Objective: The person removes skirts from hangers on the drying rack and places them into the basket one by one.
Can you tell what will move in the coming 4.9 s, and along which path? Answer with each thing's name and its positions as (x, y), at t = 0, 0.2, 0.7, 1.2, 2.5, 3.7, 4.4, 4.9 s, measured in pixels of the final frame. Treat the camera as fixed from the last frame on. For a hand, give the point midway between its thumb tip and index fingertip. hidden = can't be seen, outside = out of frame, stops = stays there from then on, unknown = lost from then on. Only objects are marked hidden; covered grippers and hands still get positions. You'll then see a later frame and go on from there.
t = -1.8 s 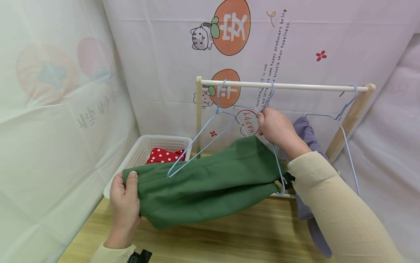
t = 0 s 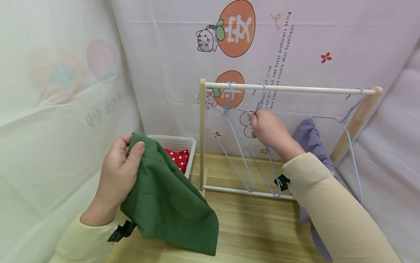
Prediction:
green skirt: (167, 199) (166, 200) (164, 201) (162, 199) (163, 195) (166, 195) (161, 185) (149, 189)
light blue wire hanger: (261, 145) (259, 145) (256, 145) (253, 145) stops
left hand: (145, 141) (144, 136) (144, 127) (150, 129) (161, 142) (162, 136) (156, 118) (162, 110)
right hand: (256, 119) (253, 119) (249, 120) (247, 120) stops

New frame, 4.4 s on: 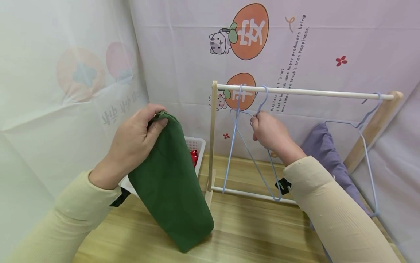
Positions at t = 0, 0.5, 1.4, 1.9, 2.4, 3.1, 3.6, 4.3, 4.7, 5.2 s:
green skirt: (173, 183) (162, 186) (160, 169) (156, 170) (147, 168) (150, 161) (147, 140) (165, 128) (174, 122) (193, 116)
left hand: (171, 118) (176, 111) (160, 120) (164, 102) (160, 86) (157, 88) (147, 73) (163, 72) (172, 66) (192, 65)

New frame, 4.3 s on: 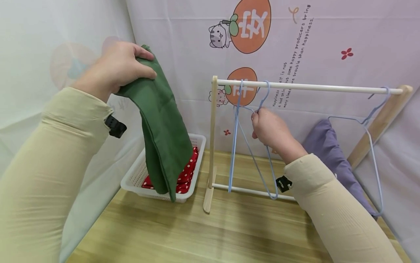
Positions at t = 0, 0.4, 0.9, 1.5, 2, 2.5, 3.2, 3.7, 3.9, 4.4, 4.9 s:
green skirt: (163, 126) (173, 119) (192, 113) (202, 116) (207, 122) (189, 129) (171, 144) (170, 152) (168, 154) (163, 160) (164, 162)
left hand: (160, 66) (170, 61) (191, 60) (203, 61) (204, 66) (177, 79) (144, 101) (137, 112) (137, 115) (139, 122) (149, 128)

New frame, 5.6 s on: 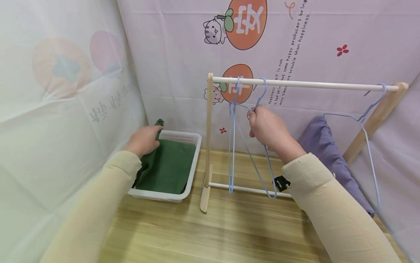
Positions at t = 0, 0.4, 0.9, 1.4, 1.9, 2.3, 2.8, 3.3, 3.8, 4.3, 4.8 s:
light blue wire hanger: (260, 143) (259, 143) (260, 143) (259, 143) (259, 143) (257, 144) (253, 144) stops
left hand: (164, 134) (175, 143) (183, 153) (184, 155) (185, 157) (187, 159) (186, 164) (186, 164) (187, 167) stops

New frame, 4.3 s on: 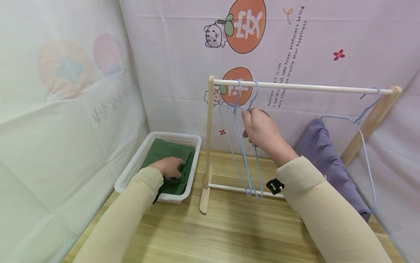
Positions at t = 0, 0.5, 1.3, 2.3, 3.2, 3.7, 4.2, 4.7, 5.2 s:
green skirt: (170, 167) (170, 166) (158, 161) stops
left hand: (186, 170) (187, 170) (203, 144) (216, 126) stops
right hand: (249, 116) (250, 114) (251, 113) (251, 114) (251, 114) (251, 113) (254, 110) (265, 107) (290, 102)

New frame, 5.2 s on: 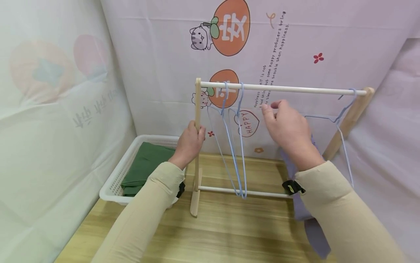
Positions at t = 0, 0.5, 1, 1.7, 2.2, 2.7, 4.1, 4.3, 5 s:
purple skirt: (303, 183) (303, 183) (303, 183) (303, 183) (306, 183) (309, 183) (297, 179) (298, 179) (289, 180)
light blue wire hanger: (339, 146) (339, 146) (339, 146) (341, 146) (339, 146) (337, 145) (321, 146) (320, 146) (309, 146)
right hand: (274, 103) (300, 102) (331, 108) (343, 127) unknown

